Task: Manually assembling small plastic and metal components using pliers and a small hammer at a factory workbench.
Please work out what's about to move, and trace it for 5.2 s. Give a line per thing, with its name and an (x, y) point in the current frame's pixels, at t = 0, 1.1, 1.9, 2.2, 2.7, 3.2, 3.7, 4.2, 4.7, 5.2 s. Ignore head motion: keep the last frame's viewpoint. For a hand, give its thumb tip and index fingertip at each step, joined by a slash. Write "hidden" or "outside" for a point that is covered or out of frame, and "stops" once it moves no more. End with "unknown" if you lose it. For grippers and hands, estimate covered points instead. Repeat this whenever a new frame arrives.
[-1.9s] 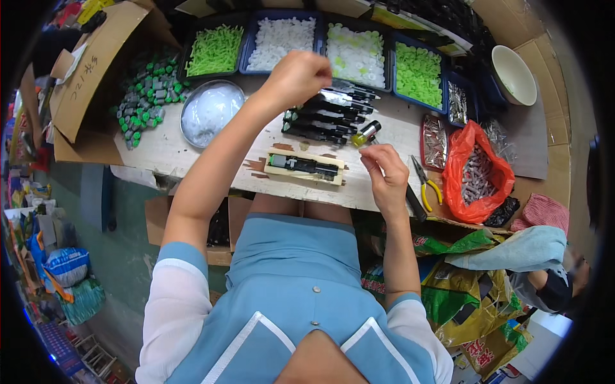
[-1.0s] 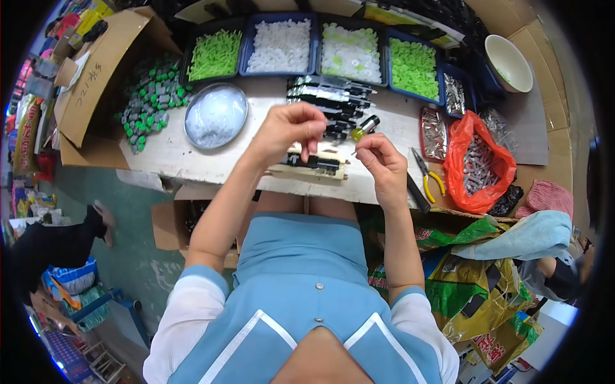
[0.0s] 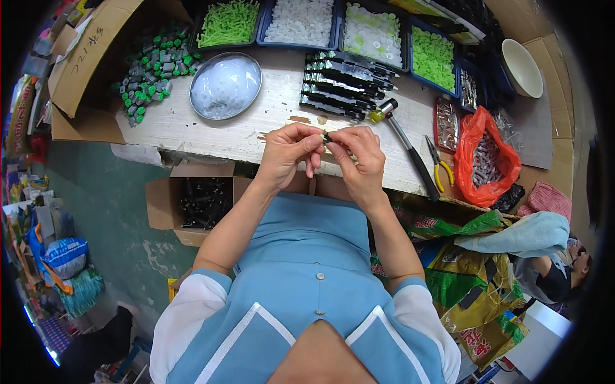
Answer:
small green plastic gear: hidden hidden hidden (438, 59) (357, 134) (344, 148) (341, 150) (338, 143) (341, 147) (335, 145)
thin metal axle pin: hidden hidden hidden (443, 121) (376, 140) (351, 143) (350, 145) (347, 140) (345, 145) (339, 147)
left hand: (316, 137)/(321, 134) (319, 142)/(322, 132) (418, 68)/(424, 64) (432, 63)/(436, 58) (351, 131)/(358, 123) (336, 147)/(342, 140) (334, 148)/(338, 144) (331, 142)/(337, 137) (335, 151)/(340, 146) (329, 152)/(331, 145)
right hand: (333, 144)/(333, 137) (379, 134)/(379, 129) (440, 127)/(438, 125) (446, 127)/(445, 124) (386, 140)/(388, 134) (356, 144)/(357, 138) (357, 146)/(359, 140) (355, 141)/(355, 139) (351, 142)/(352, 142) (349, 153)/(350, 148)

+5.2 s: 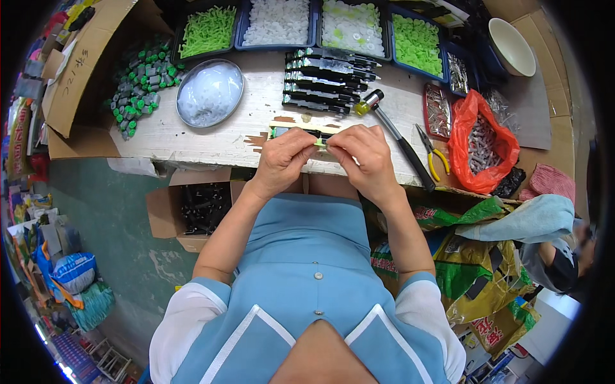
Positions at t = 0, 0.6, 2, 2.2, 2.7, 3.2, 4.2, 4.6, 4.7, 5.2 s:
small green plastic gear: (319, 142) (306, 136) hidden hidden hidden hidden hidden hidden hidden hidden
green plastic shaft: hidden hidden hidden hidden (206, 22) (193, 72) (206, 113) (248, 116) (269, 122) (293, 132)
grey plastic sleeve: hidden hidden hidden hidden hidden hidden (486, 136) (378, 143) (329, 130) (315, 135)
left hand: (314, 149)/(315, 142) (298, 140)/(296, 132) (307, 142)/(307, 133) (251, 66)/(249, 59) (204, 22)/(205, 23) (187, 68)/(186, 63) (202, 115)/(202, 115) (241, 120)/(241, 112) (260, 125)/(259, 117) (287, 136)/(288, 126)
right hand: (333, 149)/(334, 143) (319, 140)/(321, 136) (468, 143)/(474, 135) (469, 141)/(474, 139) (472, 143)/(476, 137) (473, 141)/(476, 139) (487, 134)/(491, 129) (364, 137)/(364, 124) (337, 142)/(336, 128) (323, 143)/(322, 131)

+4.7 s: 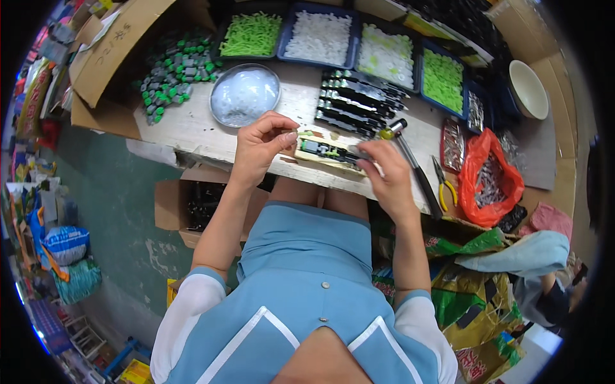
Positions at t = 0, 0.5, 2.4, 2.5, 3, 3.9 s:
green plastic shaft: (304, 133) (324, 147) (333, 152) (335, 152) stops
left hand: (294, 135)/(295, 127) (319, 150)/(322, 141) (327, 161)/(332, 147) (328, 160)/(330, 145) (330, 160)/(332, 145) (331, 160)/(332, 157)
right hand: (363, 162)/(364, 149) (350, 162)/(351, 150) (370, 170)/(367, 158) (370, 168)/(369, 156) (367, 167)/(366, 157) (364, 168)/(361, 158)

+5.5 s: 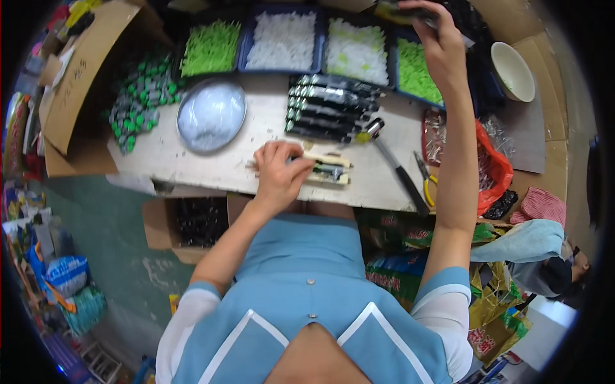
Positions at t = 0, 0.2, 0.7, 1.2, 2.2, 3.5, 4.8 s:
small hammer with yellow face: (397, 167) (397, 167) (397, 167) (397, 167) (367, 196) (348, 181) (403, 181)
black plastic housing cover: (419, 15) (371, 123) (316, 159) (311, 162) (314, 162) (314, 162) (324, 165)
left hand: (308, 173)/(311, 164) (302, 173)/(302, 157) (278, 173)/(275, 155) (282, 168)/(282, 141) (280, 167)/(311, 165) (283, 164)/(300, 130) (298, 167)/(316, 157)
right hand: (411, 22)/(410, 6) (373, 116)/(369, 85) (307, 169)/(304, 149) (301, 167)/(290, 151) (365, 191)/(365, 174) (342, 171)/(343, 161) (404, 174)/(406, 163)

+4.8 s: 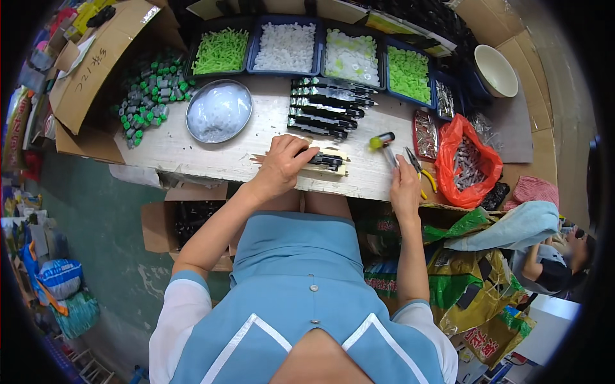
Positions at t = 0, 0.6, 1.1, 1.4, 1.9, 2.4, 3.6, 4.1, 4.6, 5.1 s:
yellow-handled pliers: (420, 171) (418, 172) (434, 179) (393, 181) (334, 200) (330, 201) (329, 203) (350, 195) (336, 178) (331, 186)
black gearbox housing with motor: (319, 160) (300, 169) (299, 193) (291, 198) (293, 184) (292, 187) hidden hidden hidden hidden
black plastic housing cover: (323, 158) (302, 169) (301, 193) (293, 198) (295, 183) (294, 186) hidden hidden hidden hidden
assembled black gearbox: hidden hidden hidden hidden (328, 86) (328, 86) (328, 86) (348, 88) (290, 161) (290, 174)
left hand: (299, 161)/(316, 150) (305, 162)/(310, 152) (307, 176)/(313, 165) (302, 176)/(307, 167) (308, 182)/(308, 169) (306, 184)/(304, 170) (250, 174)/(245, 169) (345, 102)/(351, 89) (300, 159)/(301, 147) (303, 174)/(299, 156)
right hand: (398, 168)/(399, 158) (418, 179)/(423, 176) (435, 190)/(430, 168) (389, 197)/(390, 200) (329, 205)/(329, 195) (326, 209)/(327, 199) (326, 212)/(331, 205) (342, 203)/(349, 199) (328, 190)/(331, 183) (325, 196)/(330, 189)

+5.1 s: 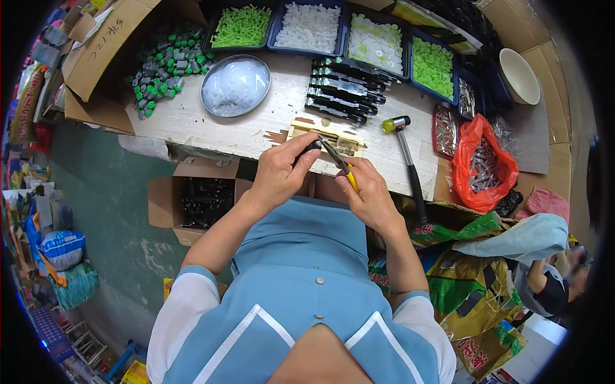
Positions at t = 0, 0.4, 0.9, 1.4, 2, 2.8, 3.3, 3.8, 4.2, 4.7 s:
yellow-handled pliers: (346, 169) (332, 185) (341, 177) (355, 177) (361, 155) (347, 167) (317, 182) (359, 170) (369, 157) (349, 160)
assembled black gearbox: (305, 152) (277, 192) hidden hidden hidden hidden hidden hidden hidden hidden
assembled black gearbox: (356, 69) (356, 69) (356, 69) (369, 57) (301, 147) (306, 148) (246, 206) hidden hidden hidden
assembled black gearbox: hidden hidden hidden hidden (354, 69) (354, 69) (354, 69) (357, 79) (306, 81) (305, 144)
left hand: (318, 154)/(315, 135) (292, 169)/(306, 174) (262, 163)/(256, 149) (366, 71)/(369, 54) (311, 132)/(318, 117) (319, 149)/(319, 137) (264, 192)/(267, 184) (359, 107)/(366, 94) (300, 67)/(304, 59) (315, 128)/(318, 114)
right hand: (338, 180)/(344, 173) (331, 199)/(340, 193) (335, 188)/(342, 182) (350, 185)/(357, 179) (354, 167)/(358, 163) (346, 179)/(351, 175) (322, 197)/(330, 190) (355, 182)/(362, 179) (362, 168)/(366, 164) (343, 169)/(348, 161)

